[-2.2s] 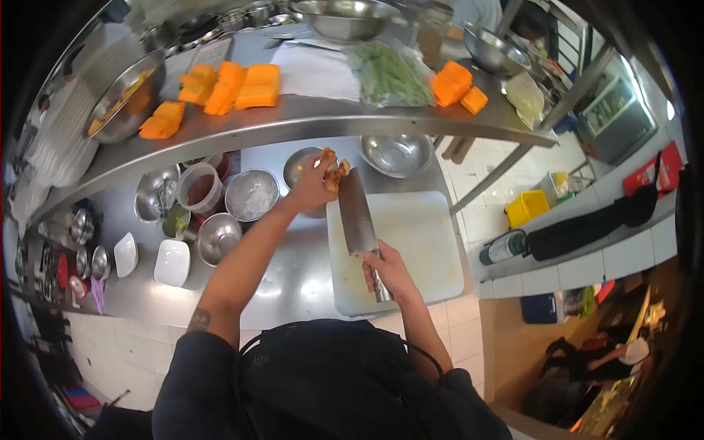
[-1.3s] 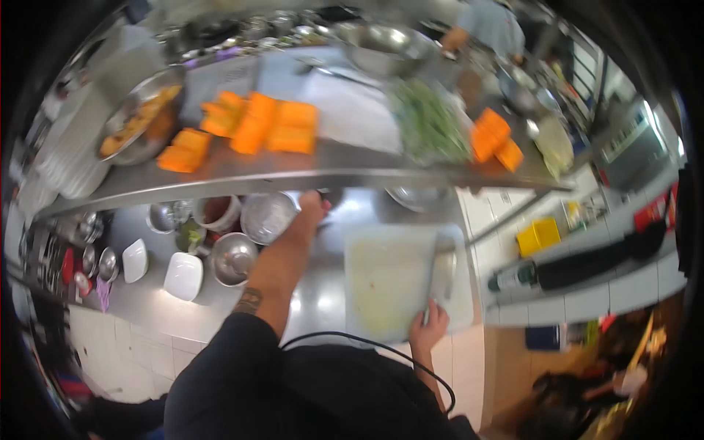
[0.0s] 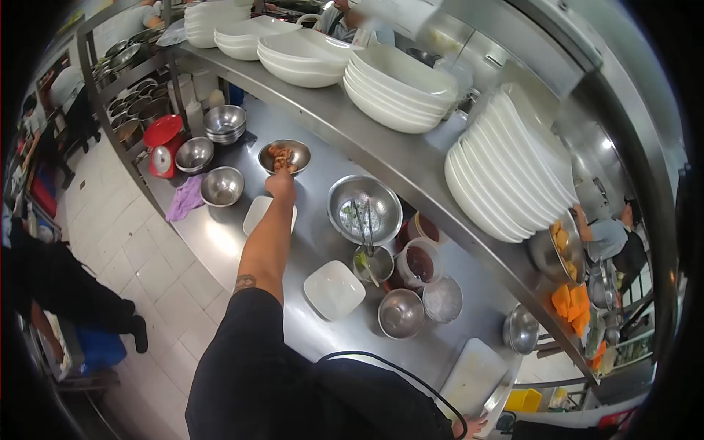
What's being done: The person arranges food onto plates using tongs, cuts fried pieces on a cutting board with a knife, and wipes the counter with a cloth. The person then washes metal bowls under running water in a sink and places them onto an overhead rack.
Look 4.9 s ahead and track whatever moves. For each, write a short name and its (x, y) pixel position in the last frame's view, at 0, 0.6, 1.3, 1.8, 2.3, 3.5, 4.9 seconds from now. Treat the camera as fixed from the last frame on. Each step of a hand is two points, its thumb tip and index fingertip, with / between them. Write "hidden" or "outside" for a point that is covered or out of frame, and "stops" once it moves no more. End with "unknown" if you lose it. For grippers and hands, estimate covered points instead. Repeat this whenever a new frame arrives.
fried food pieces: (282, 158) (294, 146) stops
steel bowl for fried pieces: (284, 157) (294, 145) stops
small steel bowl: (221, 186) (222, 186) (145, 97) (113, 44) (125, 53) (125, 53) hidden
purple cloth: (185, 198) (185, 198) (185, 198) (185, 198) (185, 198) (245, 162) (297, 222)
white square dish: (264, 217) (264, 217) (264, 217) (264, 217) (264, 217) (264, 217) (255, 323)
left hand: (284, 162)/(286, 168) (203, 196)/(206, 204) (135, 114)/(137, 114) (108, 47)/(106, 53) (110, 46)/(113, 45) (249, 156)/(253, 146) (305, 226)/(314, 215)
right hand: (465, 413)/(484, 412) (443, 411)/(466, 410) (396, 359)/(416, 359) (297, 305)/(306, 308) (256, 392)/(257, 394) (279, 385)/(280, 383) (250, 348)/(260, 349)

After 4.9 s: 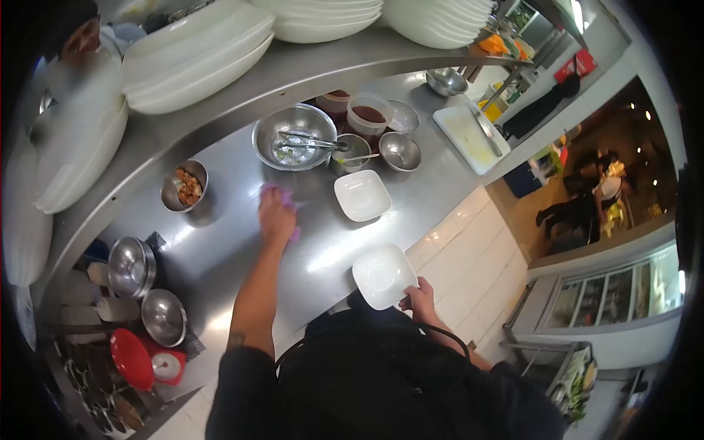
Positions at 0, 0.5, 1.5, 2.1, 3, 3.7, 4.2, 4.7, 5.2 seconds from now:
purple cloth: (279, 209) (272, 257) (394, 228) (403, 213) (404, 115) (461, 112) (496, 174) (465, 209) hidden
white square dish: (384, 276) (336, 258) (236, 245) (236, 245) hidden hidden hidden hidden hidden
small steel bowl: (399, 151) (399, 151) (399, 151) (408, 110) (514, 212) (504, 201) (500, 197) (502, 240) (539, 328)
small steel mixing bowl: (401, 115) (401, 115) (401, 115) (399, 113) (506, 220) (495, 209) (490, 205) (491, 241) (529, 324)
left hand: (289, 201)/(282, 187) (276, 258)/(276, 244) (407, 235)/(410, 215) (421, 220)/(423, 202) (413, 106)/(408, 99) (469, 116)/(472, 108) (500, 159)/(503, 156) (477, 197)/(475, 194) (524, 282)/(520, 280)
right hand: (405, 287)/(404, 280) (366, 263)/(370, 248) (423, 184)/(421, 187) (427, 124)/(428, 125) (517, 229)/(523, 231) (508, 214)/(513, 217) (506, 209)/(510, 210) (509, 251)/(509, 252) (534, 334)/(533, 337)

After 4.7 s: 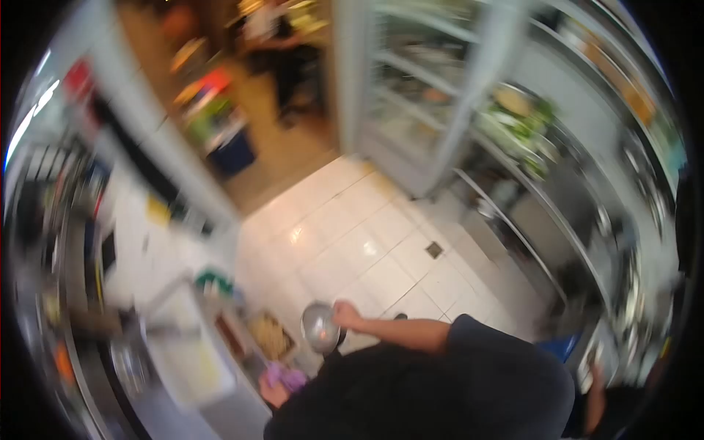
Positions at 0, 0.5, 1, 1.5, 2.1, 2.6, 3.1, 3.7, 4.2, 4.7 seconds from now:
small steel bowl: (320, 326) (462, 239) (548, 277) (593, 212) (559, 235) (560, 215) (576, 196) (567, 193) (578, 193) (578, 192)
small steel mixing bowl: (321, 332) (440, 248) (539, 285) (581, 221) (540, 243) (541, 223) (541, 204) stops
left hand: (267, 374)/(263, 369) (383, 278)/(378, 276) (437, 209)/(432, 213) (583, 173)/(584, 171) (585, 177)/(584, 171) (578, 194)/(579, 194) (575, 181)/(573, 183) (555, 196)/(553, 194) (566, 190)/(564, 190) (568, 191)/(567, 190)
right hand: (336, 313)/(337, 309) (460, 248)/(464, 251) (548, 287)/(548, 290) (589, 229)/(590, 233) (557, 240)/(554, 245) (558, 226)/(556, 231) (571, 205)/(569, 207) (562, 202)/(560, 203) (572, 202)/(572, 203) (584, 199)/(583, 200)

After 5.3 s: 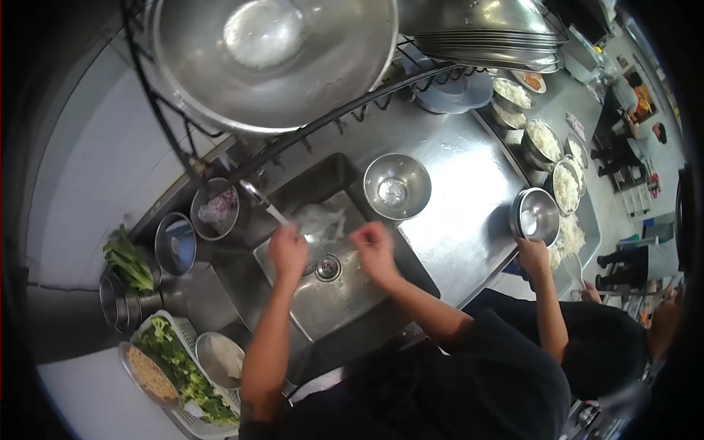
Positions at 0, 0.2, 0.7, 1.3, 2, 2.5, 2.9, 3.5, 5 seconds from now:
small steel bowl: (311, 223) (305, 224) (294, 322) (300, 330) (305, 328) (307, 331) (307, 331) (307, 335) (309, 259)
small steel bowl: (397, 186) (397, 186) (315, 259) (322, 251) (294, 255) (347, 269) (330, 261) (329, 268) hidden
left hand: (296, 238)/(294, 231) (291, 214)/(286, 209) (302, 338)/(303, 336) (307, 346)/(307, 345) (311, 342)/(312, 344) (313, 347)/(313, 347) (312, 346)/(311, 346) (313, 349)/(314, 350) (290, 267)/(287, 265)
right hand: (352, 234)/(357, 234) (416, 208)/(422, 211) (336, 258)/(338, 252) (335, 258)/(337, 252) (302, 242)/(292, 236) (353, 270)/(355, 270) (343, 242)/(345, 240) (339, 268)/(346, 259) (338, 242)/(344, 246)

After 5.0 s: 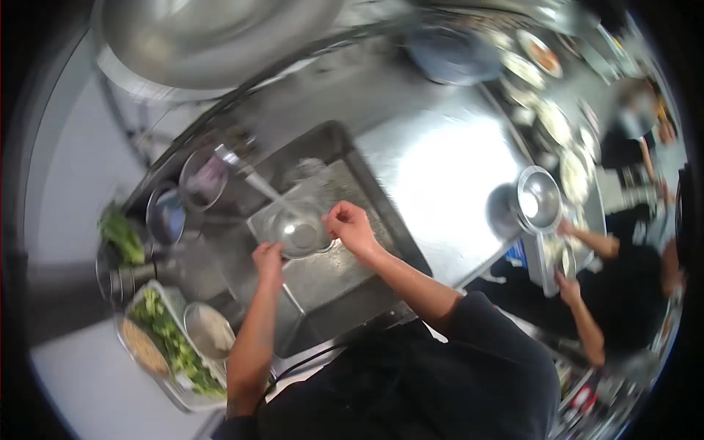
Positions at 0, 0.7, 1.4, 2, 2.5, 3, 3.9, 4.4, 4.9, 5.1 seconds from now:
small steel bowl: (297, 230) (298, 289) (297, 291) (294, 296) (291, 297) (294, 297) (288, 236) (283, 200) outside outside
small steel mixing bowl: hidden (290, 221) (316, 230) (307, 227) (282, 215) (319, 223) (342, 238) (335, 228) (327, 252) (338, 261)
left hand: (277, 238)/(274, 236) (301, 305)/(303, 305) (300, 308)/(301, 305) (297, 313)/(298, 312) (296, 315)/(297, 312) (298, 313)/(300, 311) (288, 256)/(291, 255) (281, 215)/(278, 212) unknown
right hand: (324, 214)/(330, 219) (293, 222)/(301, 220) (332, 230)/(335, 223) (320, 225)/(319, 219) (283, 198)/(285, 194) (329, 229)/(328, 227) (355, 242)/(356, 243) (351, 237)/(352, 237) (343, 257)/(345, 256) (357, 264)/(358, 263)

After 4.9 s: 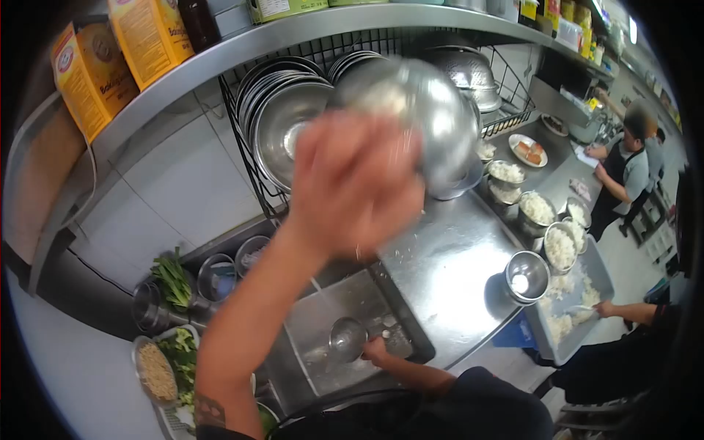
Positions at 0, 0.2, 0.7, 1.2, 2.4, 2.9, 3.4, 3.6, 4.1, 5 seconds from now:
small steel bowl: (405, 123) (415, 101) (399, 86) (399, 86) hidden hidden hidden hidden hidden hidden
small steel mixing bowl: (348, 339) (357, 346) (329, 307) (356, 297) (435, 72) (418, 80) (342, 303) (319, 300) (312, 300) (402, 308)
left hand: (395, 181)/(387, 181) (405, 126)/(397, 115) (342, 334)/(337, 318) (325, 324)/(317, 313) (308, 310)/(310, 324) (357, 354)/(358, 355) (322, 347)/(324, 347) (314, 324)/(311, 321) (304, 314)/(303, 310) (317, 282)/(319, 281)
right hand: (361, 341)/(363, 341) (372, 346)/(373, 347) (347, 310)/(346, 309) (374, 290)/(373, 285) (315, 287)/(317, 289) (335, 87)/(328, 75) (369, 286)/(370, 280) (343, 292)/(342, 284) (314, 302)/(315, 299) (432, 300)/(433, 310)

